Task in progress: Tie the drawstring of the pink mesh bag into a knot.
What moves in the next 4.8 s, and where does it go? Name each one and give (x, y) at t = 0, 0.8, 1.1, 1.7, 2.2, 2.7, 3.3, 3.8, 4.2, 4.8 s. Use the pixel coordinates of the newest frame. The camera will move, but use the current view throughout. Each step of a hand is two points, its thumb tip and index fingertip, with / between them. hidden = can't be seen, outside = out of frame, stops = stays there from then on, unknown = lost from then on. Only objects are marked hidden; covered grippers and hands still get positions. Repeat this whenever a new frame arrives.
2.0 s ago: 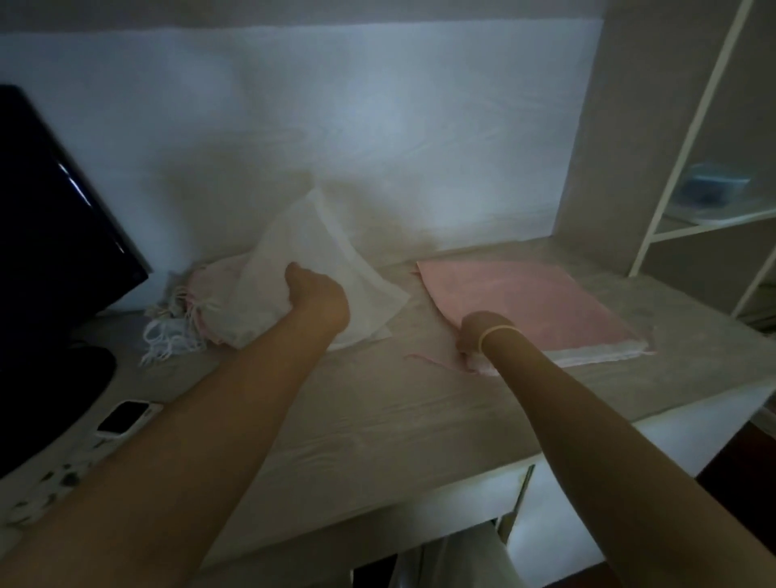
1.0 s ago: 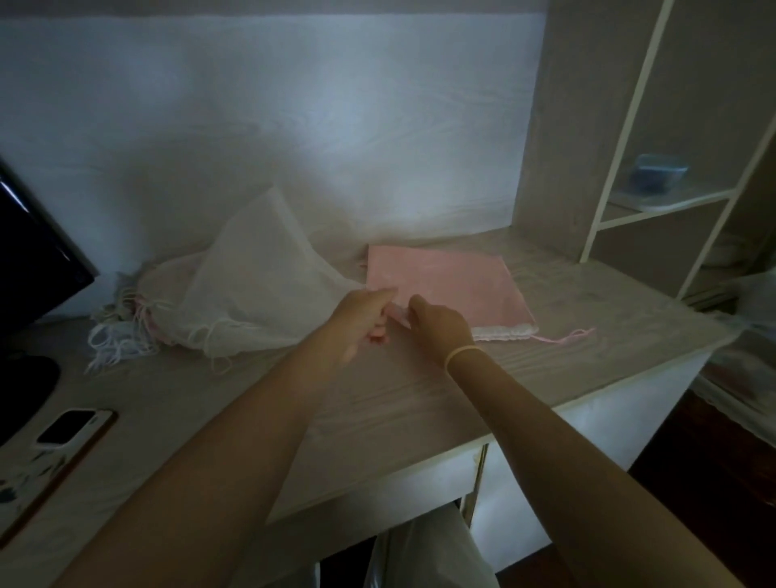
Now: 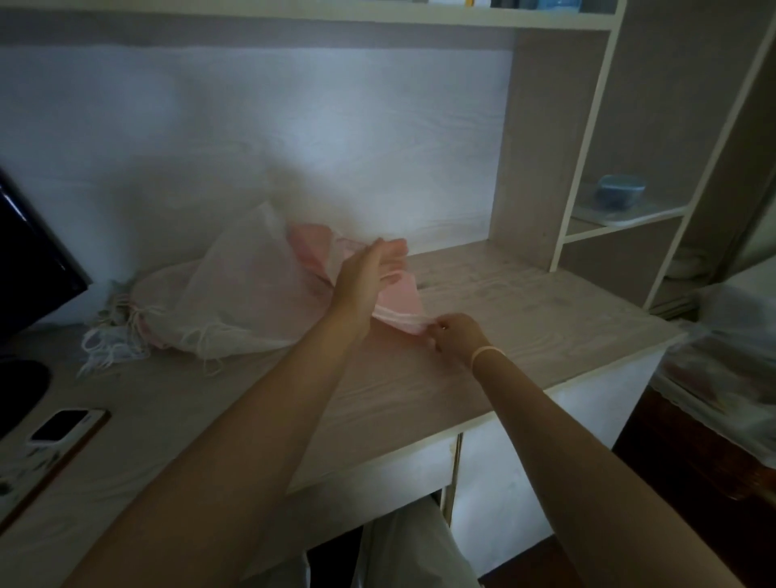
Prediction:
pink drawstring mesh bag: (386, 281) (370, 301) (371, 295) (367, 292) (377, 293) (385, 295) (385, 297) (382, 300) (384, 294) (390, 294)
left hand: (382, 243)/(401, 245) (287, 311)/(314, 319) (287, 296)/(306, 308) (342, 293)/(349, 311) (309, 300)/(313, 317) (354, 299)/(337, 316) (320, 314)/(307, 330) (367, 242)/(367, 260) (364, 294)/(383, 293) (388, 322)/(384, 319)
right hand: (432, 328)/(432, 339) (484, 306)/(488, 309) (492, 287)/(477, 281) (449, 242)/(422, 235) (449, 286)/(448, 302) (425, 302)/(437, 319) (447, 301)/(448, 310) (357, 283)/(360, 292) (402, 234)/(391, 243) (428, 273)/(431, 285)

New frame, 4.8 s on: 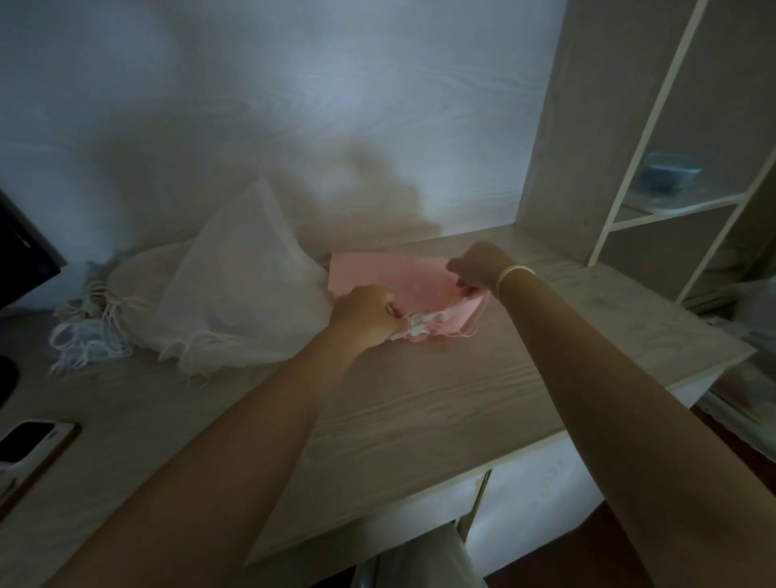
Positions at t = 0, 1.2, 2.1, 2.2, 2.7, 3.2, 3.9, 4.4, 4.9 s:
pink drawstring mesh bag: (410, 291) (407, 299) (401, 295) (403, 295) (401, 289) (399, 291) (397, 294) (393, 301) (400, 295)
left hand: (407, 325)/(402, 320) (399, 319)/(401, 329) (389, 296)/(398, 304) (385, 296)/(397, 301) (402, 306)/(402, 314) (387, 317)/(389, 308) (390, 302)/(391, 293) (381, 296)/(384, 307) (352, 290)/(348, 306)
right hand: (454, 268)/(457, 283) (408, 219)/(399, 236) (412, 298)/(421, 315) (422, 351)/(432, 366) (398, 317)/(419, 323) (393, 306)/(392, 309) (395, 311)/(394, 316) (434, 236)/(458, 254) (410, 311)/(411, 309)

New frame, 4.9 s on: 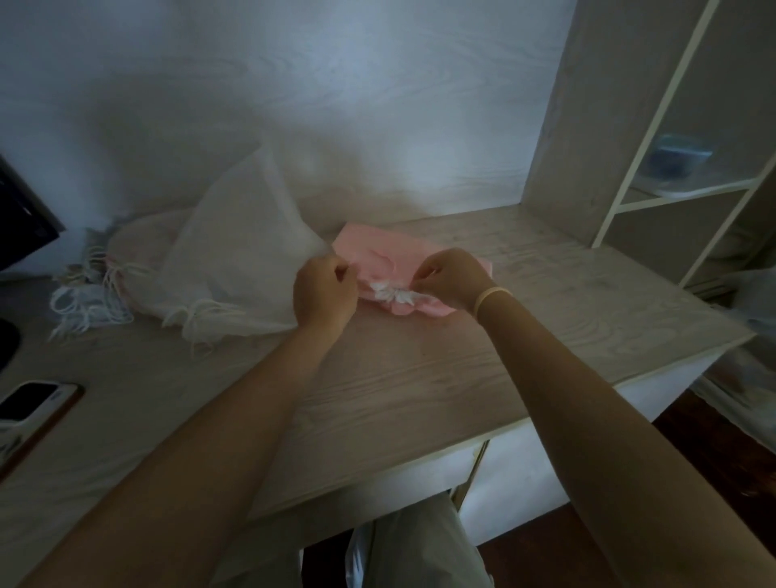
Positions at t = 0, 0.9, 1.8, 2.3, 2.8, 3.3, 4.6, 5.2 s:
pink drawstring mesh bag: (403, 269) (414, 266) (393, 272) (393, 270) (397, 273) (403, 273) (420, 288) (408, 286)
left hand: (355, 262)/(350, 278) (391, 268)/(393, 276) (384, 281)/(396, 296) (369, 276)/(382, 282) (370, 268)/(372, 258) (389, 287)/(383, 281) (382, 269)/(377, 269) (344, 274)/(327, 285)
right hand: (412, 285)/(413, 283) (415, 284)/(420, 285) (406, 221)/(389, 201) (399, 274)/(397, 273) (386, 284)/(392, 269) (394, 275)/(388, 273) (388, 273)/(382, 278) (411, 263)/(415, 271)

